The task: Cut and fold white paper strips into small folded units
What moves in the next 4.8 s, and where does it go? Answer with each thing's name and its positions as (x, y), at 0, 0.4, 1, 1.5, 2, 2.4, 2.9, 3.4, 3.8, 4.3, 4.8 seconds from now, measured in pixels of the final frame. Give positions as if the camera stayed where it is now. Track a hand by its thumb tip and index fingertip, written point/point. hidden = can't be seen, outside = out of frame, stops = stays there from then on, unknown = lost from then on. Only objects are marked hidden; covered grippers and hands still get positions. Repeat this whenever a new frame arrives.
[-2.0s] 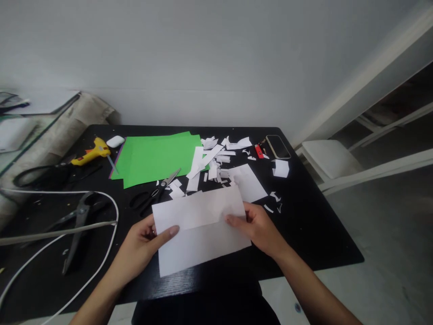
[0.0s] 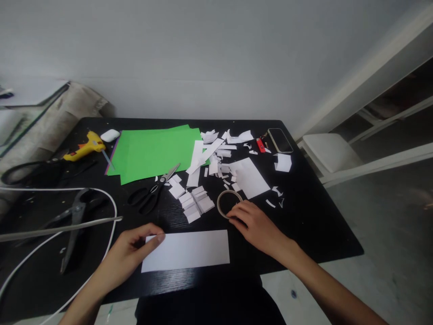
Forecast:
white paper sheet: (187, 250) (194, 250) (194, 247) (204, 246) (195, 248) (202, 246) (204, 245) (206, 245) (208, 246) (200, 246) (199, 246)
thin tape roll: (230, 204) (237, 194) stops
left hand: (165, 236)/(164, 241) (178, 235)/(180, 231) (173, 252)/(186, 238) (181, 247)/(192, 231) (183, 248)/(194, 230) (184, 247)/(193, 230) (183, 247)/(193, 229) (195, 243)/(200, 239) (202, 229)/(197, 239) (171, 230)/(166, 242) (159, 228)/(152, 244)
right hand: (232, 218)/(226, 218) (201, 245)/(192, 243) (207, 255)/(196, 238) (231, 245)/(220, 237) (200, 231)/(203, 236) (216, 226)/(218, 232) (237, 225)/(242, 236) (219, 237)/(219, 243) (218, 239)/(217, 244) (218, 240)/(217, 245) (215, 244)/(214, 244)

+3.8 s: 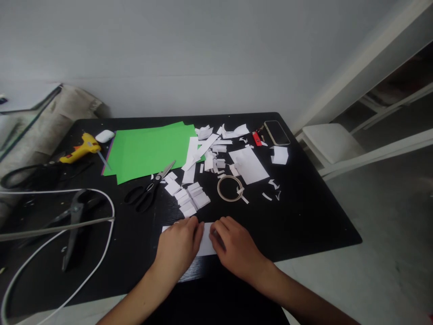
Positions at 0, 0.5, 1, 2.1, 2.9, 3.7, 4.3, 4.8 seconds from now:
white paper sheet: (205, 240) (197, 240) (196, 241) (198, 246) (189, 223) (191, 208) (196, 233) (195, 240)
left hand: (199, 224)/(194, 234) (169, 226)/(164, 238) (157, 225)/(150, 240) (173, 231)/(176, 229) (166, 218)/(151, 197) (166, 227)/(163, 214) (185, 197)/(186, 184) (194, 207)/(188, 218)
right hand: (215, 233)/(214, 238) (214, 234)/(213, 239) (211, 238)/(210, 238) (210, 208)/(207, 203) (217, 212)/(212, 200) (221, 201)/(227, 183) (193, 217)/(194, 204) (192, 211)/(196, 209)

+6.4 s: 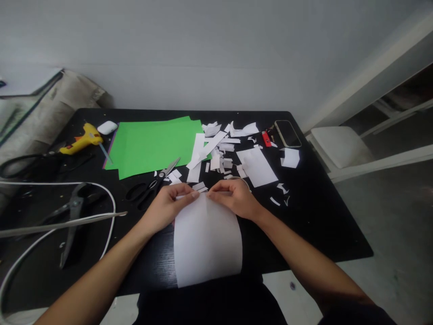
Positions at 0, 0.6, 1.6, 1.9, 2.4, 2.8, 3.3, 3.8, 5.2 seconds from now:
white paper sheet: (208, 239) (209, 231) (211, 234) (213, 236) (205, 231) (212, 232) (210, 232) (207, 221) (207, 229)
left hand: (201, 192)/(196, 202) (193, 187)/(190, 193) (191, 187)/(190, 195) (192, 188)/(190, 194) (196, 187)/(192, 193) (193, 187)/(191, 192) (191, 186)/(188, 190) (189, 181)/(187, 193) (182, 182)/(181, 194)
right hand: (206, 195)/(208, 197) (207, 186)/(210, 191) (208, 187)/(210, 189) (208, 187)/(211, 191) (207, 192)/(209, 195) (207, 189)/(210, 193) (208, 188)/(211, 190) (213, 179)/(220, 189) (213, 179)/(220, 195)

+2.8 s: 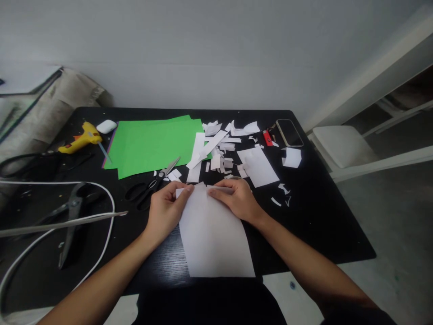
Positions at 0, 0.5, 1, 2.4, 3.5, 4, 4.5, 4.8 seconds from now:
white paper sheet: (212, 233) (210, 233) (207, 222) (206, 230) (196, 241) (199, 238) (199, 212) (200, 213)
left hand: (193, 187)/(191, 193) (190, 187)/(187, 190) (189, 182)/(187, 193) (182, 182)/(181, 195) (182, 183)/(180, 195) unknown
right hand: (207, 190)/(210, 194) (208, 188)/(211, 190) (213, 180)/(220, 189) (213, 179)/(221, 195) (216, 183)/(225, 200) (217, 182)/(222, 196) (215, 179)/(216, 192) (216, 180)/(220, 197)

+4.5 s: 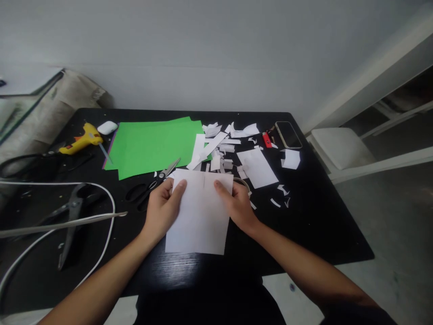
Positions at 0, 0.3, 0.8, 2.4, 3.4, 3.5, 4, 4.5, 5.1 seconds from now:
white paper sheet: (200, 212) (201, 214) (199, 218) (197, 212) (195, 200) (195, 202) (197, 194) stops
right hand: (215, 180)/(216, 192) (217, 181)/(220, 198) (216, 181)/(223, 199) (211, 182)/(211, 191) (211, 183)/(210, 185) (210, 185)/(209, 185) (213, 181)/(212, 185) (217, 180)/(219, 196) (218, 179)/(219, 196)

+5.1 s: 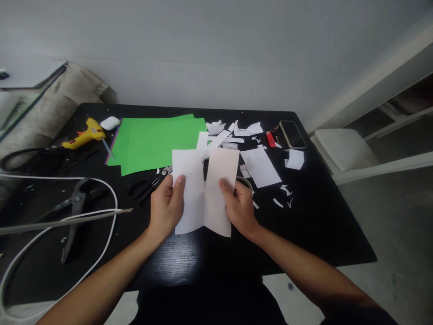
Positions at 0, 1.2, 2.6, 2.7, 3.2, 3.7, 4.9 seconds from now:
white paper sheet: (198, 194) (194, 191) (180, 173) (185, 178) (205, 203) (203, 217) (192, 227)
white paper strip: hidden hidden (226, 175) (222, 177) (219, 161) stops
left hand: (182, 177)/(181, 192) (183, 178)/(186, 182) (177, 171)/(170, 173) (177, 172)/(173, 175) (200, 195)/(195, 204) (197, 195)/(208, 201) (215, 208)/(209, 199)
right hand: (221, 178)/(222, 194) (221, 179)/(223, 195) (227, 174)/(229, 175) (226, 174)/(228, 174) (223, 172)/(222, 172) (208, 192)/(211, 179) (212, 191)/(213, 176)

